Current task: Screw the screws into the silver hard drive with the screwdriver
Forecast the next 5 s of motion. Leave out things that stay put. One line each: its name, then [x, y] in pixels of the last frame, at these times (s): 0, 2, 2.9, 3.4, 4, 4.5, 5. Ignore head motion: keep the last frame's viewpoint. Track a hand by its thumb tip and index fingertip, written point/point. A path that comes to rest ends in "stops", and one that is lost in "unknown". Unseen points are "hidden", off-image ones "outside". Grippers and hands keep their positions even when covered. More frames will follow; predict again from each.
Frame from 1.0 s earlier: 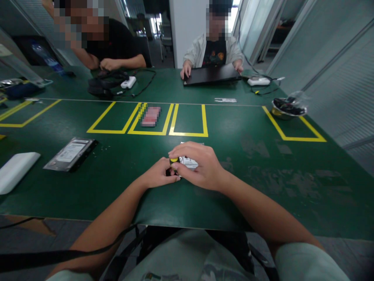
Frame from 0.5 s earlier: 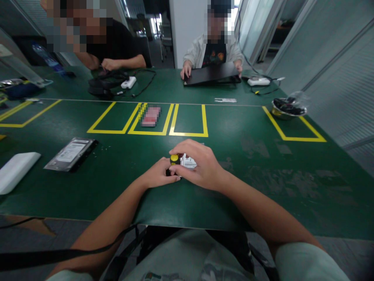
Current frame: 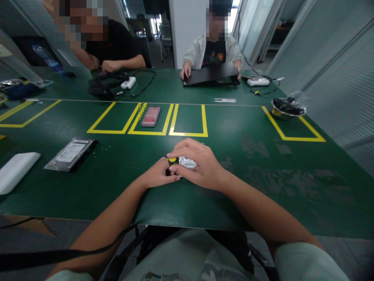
yellow and black screwdriver: [173, 162] [175, 159] [234, 156] [236, 155] [241, 158] stops
right hand: [174, 167]/[168, 158] [174, 168]/[171, 159] [233, 157]/[226, 150] [235, 167]/[226, 162] [239, 170]/[235, 165] [251, 173]/[249, 167] [306, 170]/[312, 170]

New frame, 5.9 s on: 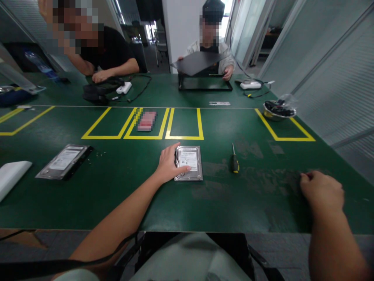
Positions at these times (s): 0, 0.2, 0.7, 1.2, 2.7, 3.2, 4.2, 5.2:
left hand: [189, 168]/[180, 144] [190, 168]/[180, 144] [189, 168]/[180, 144] [190, 168]/[180, 144] [189, 168]/[180, 144] [189, 168]/[180, 144] [189, 168]/[180, 143] [186, 161]/[185, 155]
right hand: [303, 173]/[305, 178] [305, 175]/[306, 179] [307, 176]/[308, 180] [308, 176]/[309, 181] [303, 176]/[302, 178] [304, 174]/[306, 176] [203, 159]/[202, 163] [201, 164]/[200, 168]

